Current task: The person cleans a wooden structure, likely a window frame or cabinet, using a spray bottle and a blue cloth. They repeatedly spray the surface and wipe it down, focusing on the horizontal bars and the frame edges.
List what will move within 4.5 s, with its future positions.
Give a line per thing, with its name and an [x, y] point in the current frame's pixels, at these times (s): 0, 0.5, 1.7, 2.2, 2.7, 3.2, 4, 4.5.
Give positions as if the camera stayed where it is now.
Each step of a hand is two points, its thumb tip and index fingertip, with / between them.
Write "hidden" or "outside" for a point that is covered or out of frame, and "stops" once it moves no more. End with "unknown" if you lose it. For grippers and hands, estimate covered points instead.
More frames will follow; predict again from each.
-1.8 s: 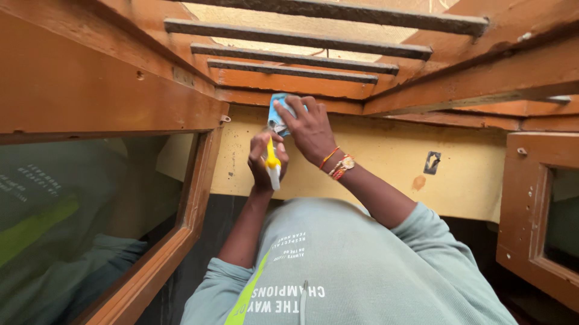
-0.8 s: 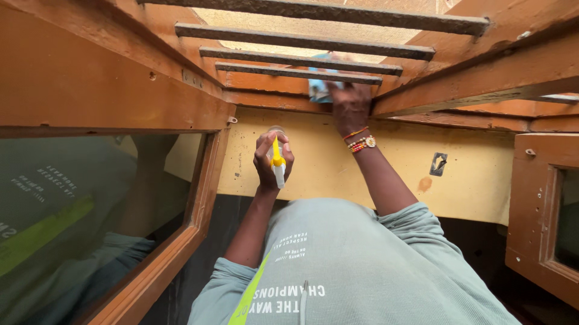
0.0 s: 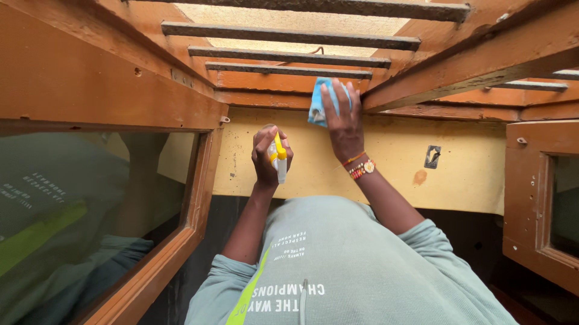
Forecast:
clear spray bottle with yellow nozzle: [279, 155] [277, 154] [268, 136] [266, 135] [268, 135] [267, 135] [269, 134] [273, 128]
blue cloth: [327, 101] [330, 112] [361, 108] [448, 91] [364, 107] [421, 70] [355, 110] [341, 132]
left hand: [284, 139]/[273, 131] [283, 138]/[272, 130] [278, 125]/[264, 104] [276, 125]/[263, 103] [278, 125]/[265, 103] [277, 123]/[264, 102] [279, 124]/[265, 102] [283, 144]/[253, 135]
right hand: [330, 111]/[324, 87] [328, 124]/[321, 107] [347, 122]/[348, 117] [419, 107]/[415, 97] [350, 128]/[358, 125] [390, 80]/[386, 68] [346, 119]/[349, 115] [342, 145]/[339, 128]

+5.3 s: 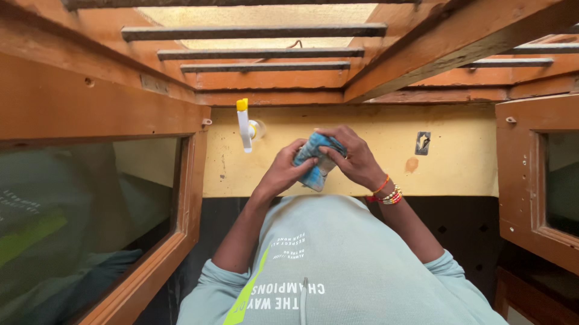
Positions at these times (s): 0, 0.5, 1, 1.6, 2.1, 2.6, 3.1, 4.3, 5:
blue cloth: [317, 158] [312, 134] [334, 107] [360, 76] [365, 67] [345, 96] [365, 71] [345, 96] [349, 93]
left hand: [316, 161]/[317, 147] [302, 134]/[304, 126] [327, 108]/[316, 100] [356, 88]/[353, 64] [370, 76]/[361, 56] [340, 102]/[341, 88] [372, 73]/[363, 60] [342, 102]/[345, 85] [354, 95]/[347, 83]
right hand: [324, 151]/[322, 129] [327, 149]/[331, 132] [329, 141]/[348, 119] [340, 144]/[351, 126] [387, 100]/[437, 72] [447, 77]/[479, 60] [455, 28]/outside [520, 43]/[496, 1] [535, 47]/outside

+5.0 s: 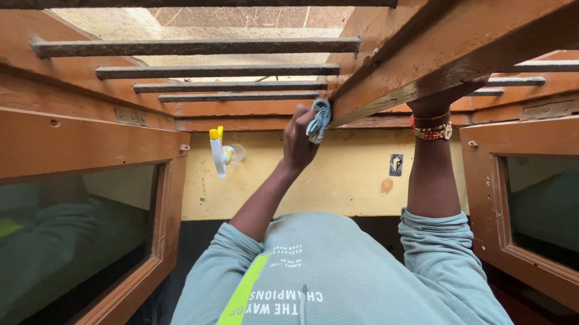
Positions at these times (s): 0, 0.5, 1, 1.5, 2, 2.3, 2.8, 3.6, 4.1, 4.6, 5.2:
blue cloth: [318, 120] [320, 117] [326, 127] [310, 131] [350, 120] [329, 132] [310, 129] [322, 126] [323, 131] [330, 122] [321, 120]
left hand: [324, 121]/[315, 111] [334, 119]/[317, 109] [346, 133]/[325, 114] [328, 133]/[310, 122] [372, 122]/[354, 104] [341, 129]/[331, 116] [324, 135]/[313, 116] [338, 124]/[324, 110] [343, 131]/[325, 116] [348, 121]/[333, 107] [342, 118]/[324, 106]
right hand: [488, 76]/[459, 30] [490, 78]/[461, 30] [484, 79]/[473, 33] [414, 51]/[448, 33] [400, 55]/[444, 30] [464, 62]/[477, 36] [416, 49]/[453, 28] [412, 62]/[450, 40] [412, 55]/[441, 35] [420, 52]/[432, 55] [416, 56]/[431, 59]

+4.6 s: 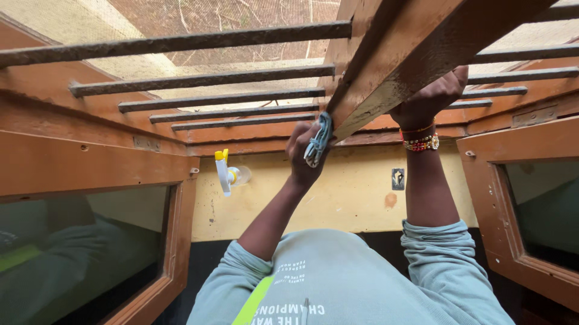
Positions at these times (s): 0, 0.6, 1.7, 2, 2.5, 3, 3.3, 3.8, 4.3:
left hand: [336, 138]/[320, 126] [327, 136]/[308, 126] [329, 130]/[310, 120] [334, 132]/[317, 123] [325, 134]/[310, 127] [322, 143]/[313, 132] [322, 145]/[313, 134] [337, 135]/[324, 124] [321, 148]/[316, 139]
right hand: [393, 73]/[407, 74] [387, 77]/[405, 78] [383, 70]/[407, 86] [381, 71]/[407, 88] [381, 72]/[408, 87] [383, 67]/[407, 84] [385, 65]/[407, 84] [385, 69]/[409, 82] [385, 70]/[410, 88]

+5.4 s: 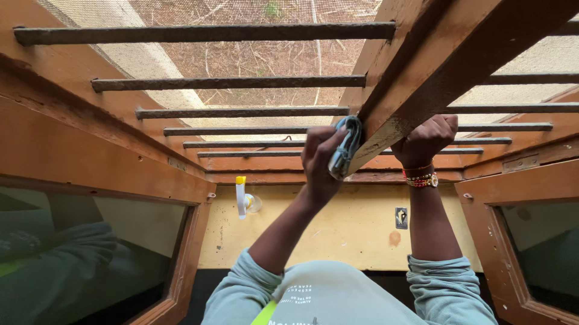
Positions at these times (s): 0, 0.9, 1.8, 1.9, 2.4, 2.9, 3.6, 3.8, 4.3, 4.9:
blue cloth: [345, 146] [328, 148] [326, 165] [326, 165] [324, 156] [330, 143] [335, 146] [328, 159] [332, 178] [333, 171]
left hand: [358, 141]/[346, 128] [343, 152]/[332, 143] [337, 166]/[329, 159] [339, 167]/[325, 156] [335, 159]/[327, 153] [344, 144]/[331, 136] [342, 144]/[334, 127] [337, 150]/[325, 143] [336, 177]/[334, 166] [336, 170]/[333, 159]
right hand: [387, 117]/[406, 123] [387, 114]/[408, 132] [383, 114]/[406, 126] [384, 115]/[407, 128] [386, 115]/[408, 136] stops

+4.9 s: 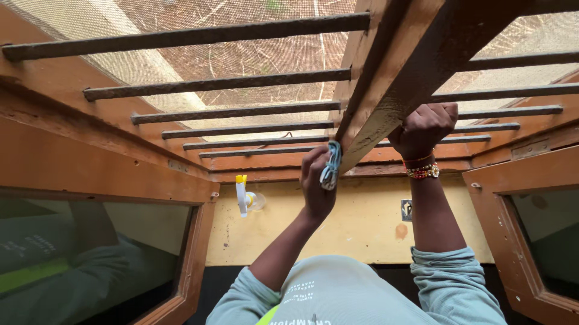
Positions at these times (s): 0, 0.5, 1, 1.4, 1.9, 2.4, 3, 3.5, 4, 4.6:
blue cloth: [331, 165] [339, 152] [318, 170] [324, 153] [318, 141] [322, 168] [332, 167] [327, 145] [323, 160] [322, 175]
left hand: [334, 164]/[331, 154] [346, 149]/[339, 138] [330, 167]/[319, 159] [334, 153]/[325, 142] [328, 143]/[319, 131] [333, 168]/[322, 160] [342, 168]/[333, 156] [336, 145]/[328, 133] [333, 156]/[323, 147] [333, 173]/[322, 168]

